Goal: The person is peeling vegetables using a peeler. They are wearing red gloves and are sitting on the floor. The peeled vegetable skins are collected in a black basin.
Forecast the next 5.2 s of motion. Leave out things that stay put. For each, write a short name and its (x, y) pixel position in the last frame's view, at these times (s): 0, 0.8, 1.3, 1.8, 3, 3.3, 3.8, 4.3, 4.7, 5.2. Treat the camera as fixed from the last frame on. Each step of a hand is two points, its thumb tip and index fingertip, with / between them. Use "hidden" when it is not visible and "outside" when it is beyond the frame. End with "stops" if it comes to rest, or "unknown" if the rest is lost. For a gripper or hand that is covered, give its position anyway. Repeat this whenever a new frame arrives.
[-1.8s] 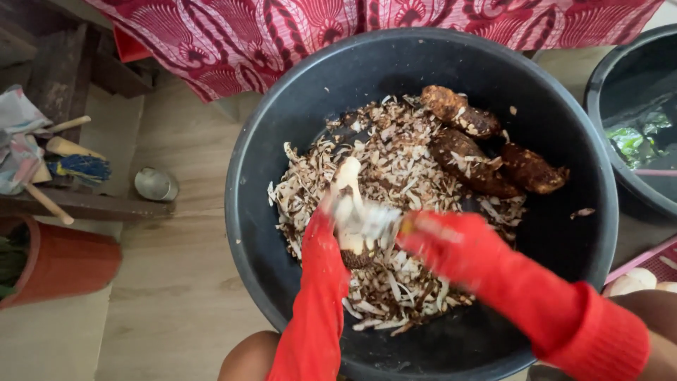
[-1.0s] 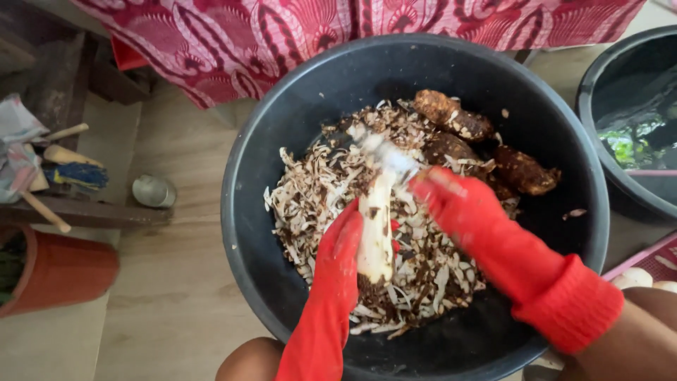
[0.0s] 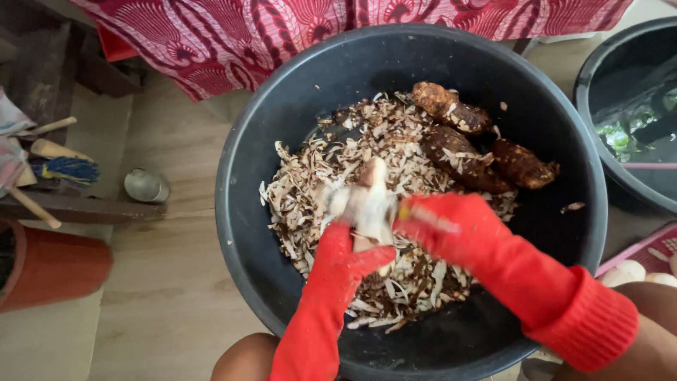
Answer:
long pale taro root: (374, 215) (348, 209) (369, 218) (385, 232) (375, 221) (371, 223) (376, 220) (384, 217) (375, 209) (403, 249)
metal peeler with yellow handle: (385, 208) (401, 181) (406, 165) (392, 191) (394, 201) (409, 176) (413, 174) (414, 164) (412, 187) (405, 202)
left hand: (395, 248)/(377, 192) (353, 215)/(347, 187) (357, 212)/(355, 190) (405, 242)/(387, 222) (389, 246)/(373, 217) (388, 250)/(364, 198) (384, 241)/(363, 192) (386, 241)/(368, 190) (392, 236)/(365, 184) (430, 266)/(414, 214)
right hand: (402, 221)/(412, 215) (419, 207)/(423, 187) (418, 191)/(424, 171) (404, 215)/(412, 194) (406, 220)/(410, 204) (428, 206)/(433, 188) (429, 200)/(435, 181) (432, 191)/(435, 175) (419, 187)/(415, 194) (399, 201)/(390, 202)

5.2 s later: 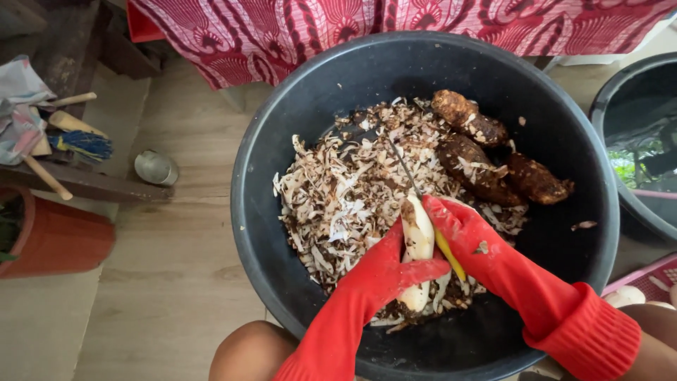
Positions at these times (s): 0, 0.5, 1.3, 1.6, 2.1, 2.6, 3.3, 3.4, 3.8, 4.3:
long pale taro root: (418, 249) (387, 237) (392, 233) (392, 231) (386, 227) (394, 231) (391, 225) (387, 222) (396, 228) (378, 220)
metal peeler with yellow handle: (421, 203) (406, 221) (417, 204) (431, 176) (420, 185) (422, 198) (438, 170) (427, 184) (434, 170) (422, 190)
left hand: (445, 266)/(430, 216) (411, 256)/(385, 235) (413, 255)/(384, 211) (409, 257)/(382, 209) (403, 249)/(378, 211) (402, 250)/(386, 224) (398, 250)/(382, 220) (396, 243)/(380, 217) (402, 254)/(392, 222) (370, 246)/(367, 205)
right hand: (415, 202)/(404, 203) (423, 226)/(423, 210) (432, 223)/(439, 206) (439, 198)/(446, 183) (434, 211)/(441, 195) (430, 218)/(437, 203) (443, 195)/(454, 181) (438, 204)/(449, 188) (447, 191)/(453, 178) (437, 210)/(448, 193)

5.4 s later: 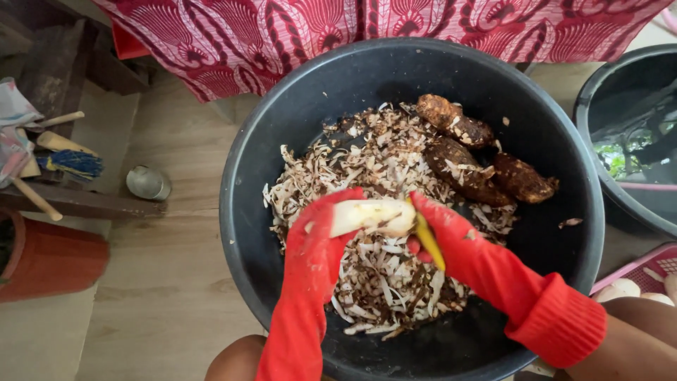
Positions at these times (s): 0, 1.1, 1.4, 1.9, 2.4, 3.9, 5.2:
long pale taro root: (370, 217) (365, 253) (367, 252) (363, 239) (363, 239) (340, 215) (355, 228)
metal peeler with yellow handle: (417, 222) (387, 198) (386, 205) (392, 197) (381, 208) (384, 235) (378, 226)
left hand: (330, 206)/(349, 192) (324, 219)/(356, 221) (360, 227)/(367, 212) (385, 237)/(358, 189) (381, 256)/(372, 217) (354, 245)/(347, 189) (363, 249)/(367, 200)
right hand: (416, 196)/(401, 217) (405, 226)/(410, 208) (406, 227)/(410, 209) (404, 218)/(407, 197) (398, 227)/(397, 206) (401, 256)/(402, 228) (389, 248)/(392, 227)

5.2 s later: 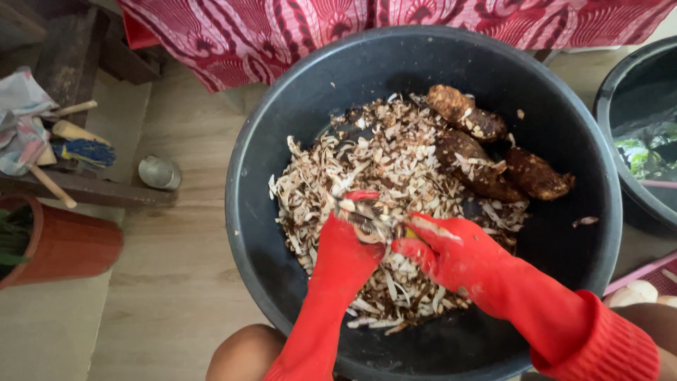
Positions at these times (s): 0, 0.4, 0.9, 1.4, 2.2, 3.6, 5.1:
metal peeler with yellow handle: (389, 224) (398, 239) (394, 235) (392, 234) (396, 190) (392, 216) (400, 210)
left hand: (373, 247)/(378, 196) (366, 253)/(376, 197) (364, 255)/(376, 202) (372, 266)/(389, 220) (379, 228)/(367, 187) (391, 250)/(380, 197) (401, 229)/(370, 193)
right hand: (399, 247)/(403, 225) (415, 260)/(414, 238) (410, 257)/(422, 250) (406, 256)/(428, 254) (408, 207)/(414, 209) (410, 229)/(413, 208) (407, 213)/(406, 207)

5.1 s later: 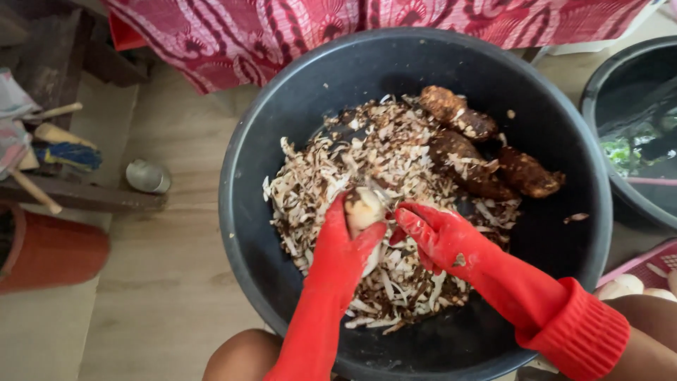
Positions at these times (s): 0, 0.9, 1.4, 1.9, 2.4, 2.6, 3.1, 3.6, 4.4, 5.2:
long pale taro root: (365, 220) (371, 227) (377, 225) (376, 228) (369, 226) (368, 223) (364, 219) (372, 220) (385, 222) (362, 247)
metal peeler with yellow handle: (389, 210) (392, 196) (399, 189) (390, 197) (382, 193) (383, 180) (385, 208) (404, 175) (403, 200) (382, 196)
left hand: (390, 228)/(359, 193) (401, 255)/(362, 185) (399, 255)/(375, 207) (382, 246)/(363, 221) (371, 242)/(355, 205) (371, 246)/(355, 204) (369, 236)/(343, 201) (374, 240)/(355, 197) (404, 236)/(400, 196) (343, 202)/(346, 185)
right hand: (396, 212)/(395, 206) (412, 220)/(416, 202) (414, 213)/(421, 199) (406, 224)/(411, 201) (399, 212)/(404, 193) (404, 195)/(411, 184) (409, 226)/(413, 206) (417, 194)/(434, 193) (405, 200)/(391, 242) (400, 223)/(404, 197)

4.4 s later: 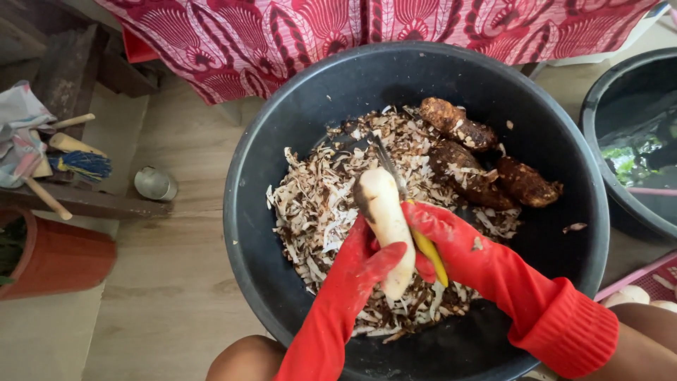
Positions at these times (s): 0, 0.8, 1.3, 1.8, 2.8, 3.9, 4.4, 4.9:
long pale taro root: (387, 229) (365, 254) (367, 259) (361, 250) (369, 258) (351, 235) (383, 263) (368, 249)
metal peeler with yellow handle: (405, 207) (385, 203) (389, 195) (390, 187) (401, 180) (382, 233) (413, 169) (393, 201)
left hand: (405, 242)/(402, 204) (346, 210)/(349, 193) (349, 216)/(379, 216) (352, 208)/(368, 206) (377, 244)/(376, 198) (369, 251)/(332, 175) (392, 282)/(384, 189) (389, 250)/(365, 180)
right hand: (406, 207)/(393, 248) (403, 230)/(406, 204) (402, 210)/(407, 208) (414, 217)/(406, 203) (413, 200)/(415, 193) (400, 250)/(398, 227) (420, 188)/(422, 200) (411, 224)/(411, 209)

